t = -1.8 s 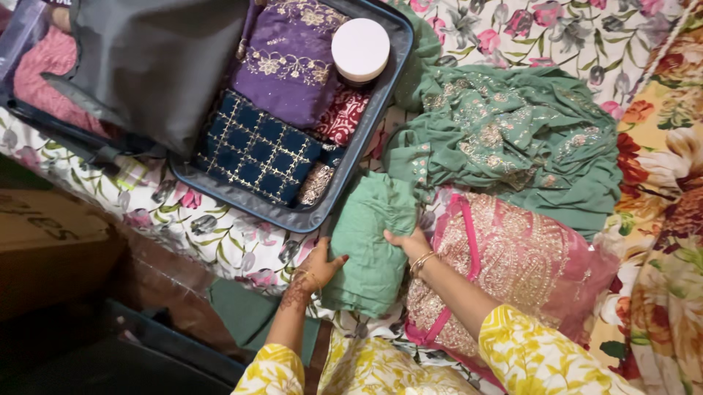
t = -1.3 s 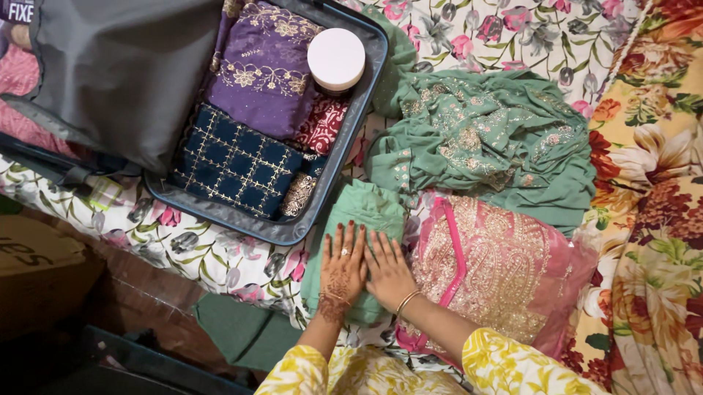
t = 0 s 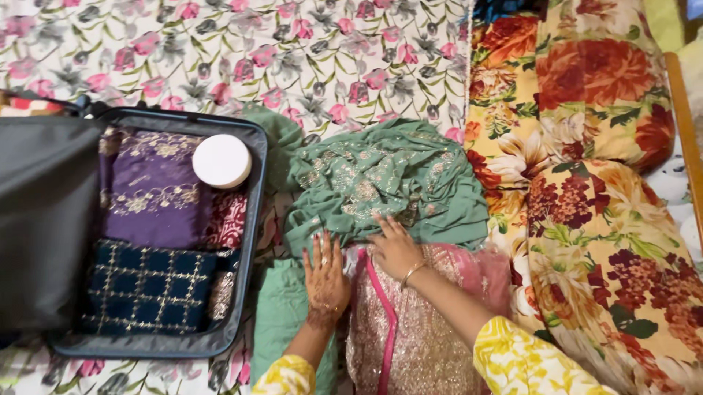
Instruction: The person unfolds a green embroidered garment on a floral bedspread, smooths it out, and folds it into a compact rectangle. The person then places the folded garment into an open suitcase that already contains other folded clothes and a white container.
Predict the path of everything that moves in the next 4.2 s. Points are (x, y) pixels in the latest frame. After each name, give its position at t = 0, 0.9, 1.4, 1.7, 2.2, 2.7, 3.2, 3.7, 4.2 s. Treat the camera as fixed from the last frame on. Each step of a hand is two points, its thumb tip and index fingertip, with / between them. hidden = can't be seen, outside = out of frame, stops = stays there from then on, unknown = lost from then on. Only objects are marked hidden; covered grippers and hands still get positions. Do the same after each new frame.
green embroidered garment: (382, 184) (388, 178) (429, 220) (425, 229) (427, 243) (446, 260) (462, 281) (452, 289) (440, 280)
left hand: (345, 266)/(334, 235) (365, 247)/(347, 211) (421, 294)/(428, 274) (464, 383)/(474, 353) (392, 321)/(397, 309) (396, 292)/(374, 258) (407, 340)/(412, 323) (437, 350)/(422, 332) (414, 282)/(414, 272)
right hand: (376, 251)/(371, 237) (406, 223)/(396, 205) (515, 264)/(523, 238) (492, 292)/(493, 287) (470, 314)/(471, 309) (559, 377)/(535, 317) (578, 345)/(569, 316) (500, 305)/(509, 293) (459, 279)/(457, 272)

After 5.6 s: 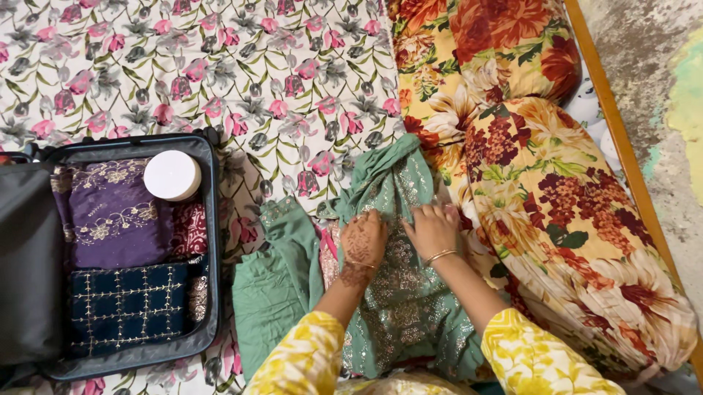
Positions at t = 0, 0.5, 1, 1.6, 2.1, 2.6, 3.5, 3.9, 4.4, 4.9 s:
green embroidered garment: (398, 258) (399, 257) (398, 267) (400, 269) (396, 263) (387, 256) (371, 244) (372, 231) (378, 227) (373, 239)
left hand: (385, 223)/(375, 220) (378, 234)/(371, 231) (350, 289)/(347, 280) (382, 259)/(373, 233) (403, 206)/(417, 177) (381, 155)/(394, 148) (306, 204)/(290, 183) (336, 176)/(336, 152) (340, 177)/(341, 163) (307, 171)/(304, 170)
right hand: (405, 223)/(414, 211) (417, 224)/(421, 223) (440, 271)/(446, 267) (419, 246)/(424, 235) (395, 236)/(400, 208) (392, 236)/(394, 217) (377, 225)/(374, 200) (356, 171)/(352, 148) (365, 178)/(362, 177) (408, 199)/(400, 192)

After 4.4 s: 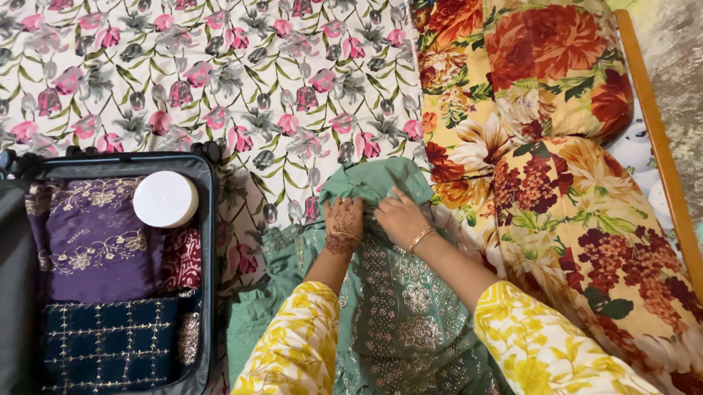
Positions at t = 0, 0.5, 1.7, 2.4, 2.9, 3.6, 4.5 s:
green embroidered garment: (395, 274) (395, 301) (390, 291) (401, 257) (402, 231) (404, 241) (401, 331)
left hand: (354, 212)/(357, 197) (321, 217)/(318, 214) (328, 220)/(300, 213) (274, 150)/(275, 141) (331, 184)/(316, 158) (335, 303)/(323, 294) outside
right hand: (384, 219)/(380, 217) (437, 256)/(428, 247) (385, 239)/(404, 217) (428, 176)/(438, 169) (445, 180)/(450, 164) (465, 292)/(481, 275) outside

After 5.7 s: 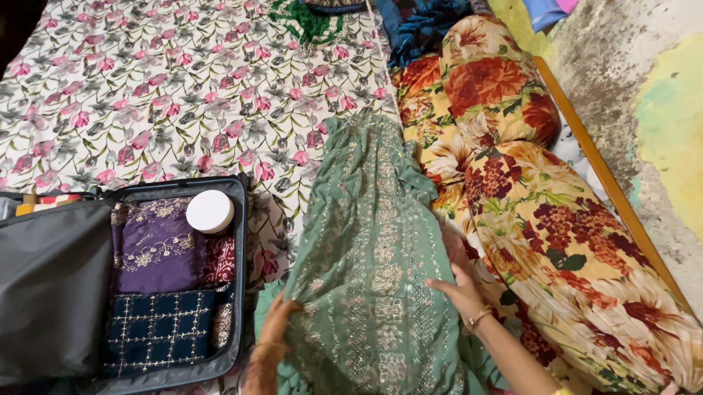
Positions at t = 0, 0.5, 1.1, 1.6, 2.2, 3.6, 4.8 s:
green embroidered garment: (373, 263) (346, 281) (359, 255) (358, 246) (333, 237) (329, 265) (343, 253)
left hand: (296, 307)/(296, 292) (240, 379)/(246, 358) (292, 272)/(281, 263) (323, 211)/(319, 205) (291, 203)/(306, 198) (279, 279)/(271, 264) (260, 209)/(251, 209)
right hand: (429, 282)/(432, 267) (400, 361)/(407, 332) (438, 237)/(442, 233) (402, 202)/(424, 181) (362, 256)/(380, 255) (372, 262)/(366, 256) (432, 208)/(426, 202)

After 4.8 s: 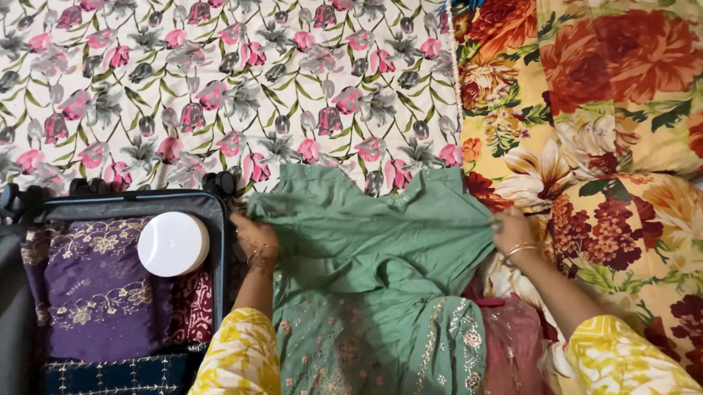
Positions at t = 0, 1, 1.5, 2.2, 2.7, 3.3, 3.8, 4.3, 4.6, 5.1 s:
green embroidered garment: (371, 291) (376, 262) (371, 270) (368, 325) (368, 361) (366, 370) (371, 364) (362, 367) (371, 370) (376, 353)
left hand: (256, 220)/(243, 217) (246, 118)/(246, 125) (277, 172)/(257, 158) outside/(271, 377) outside outside outside outside outside outside
right hand: (499, 230)/(490, 219) (501, 149)/(500, 142) (498, 166)/(498, 154) outside outside outside outside outside outside outside

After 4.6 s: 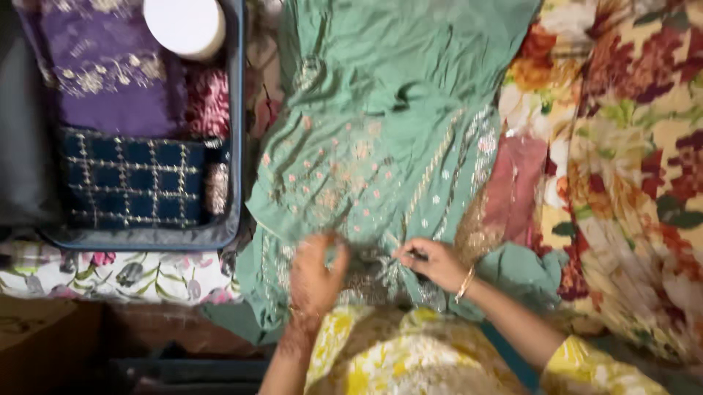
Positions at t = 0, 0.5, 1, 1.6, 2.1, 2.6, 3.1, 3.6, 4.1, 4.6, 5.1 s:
green embroidered garment: (384, 143) (388, 142) (389, 139) (387, 138) (389, 133) (390, 128) (393, 136) (394, 134) (395, 117) (403, 119) (401, 111)
left hand: (344, 244)/(337, 233) (357, 279)/(354, 255) (361, 281)/(354, 261) (367, 295)/(345, 253) (338, 277)/(338, 247) (367, 260)/(362, 240) (309, 233)/(305, 200) (285, 213)/(281, 198) (284, 209)/(280, 197) (287, 193)/(277, 185) (268, 170)/(250, 145)
right hand: (403, 257)/(400, 254) (410, 246)/(407, 245) (411, 248)/(409, 248) (411, 249)/(410, 249) (442, 236)/(434, 231) (445, 203)/(439, 199) (403, 241)/(407, 216) (463, 211)/(455, 197) (463, 210)/(458, 195) (482, 229)/(478, 216) (502, 221)/(500, 206)

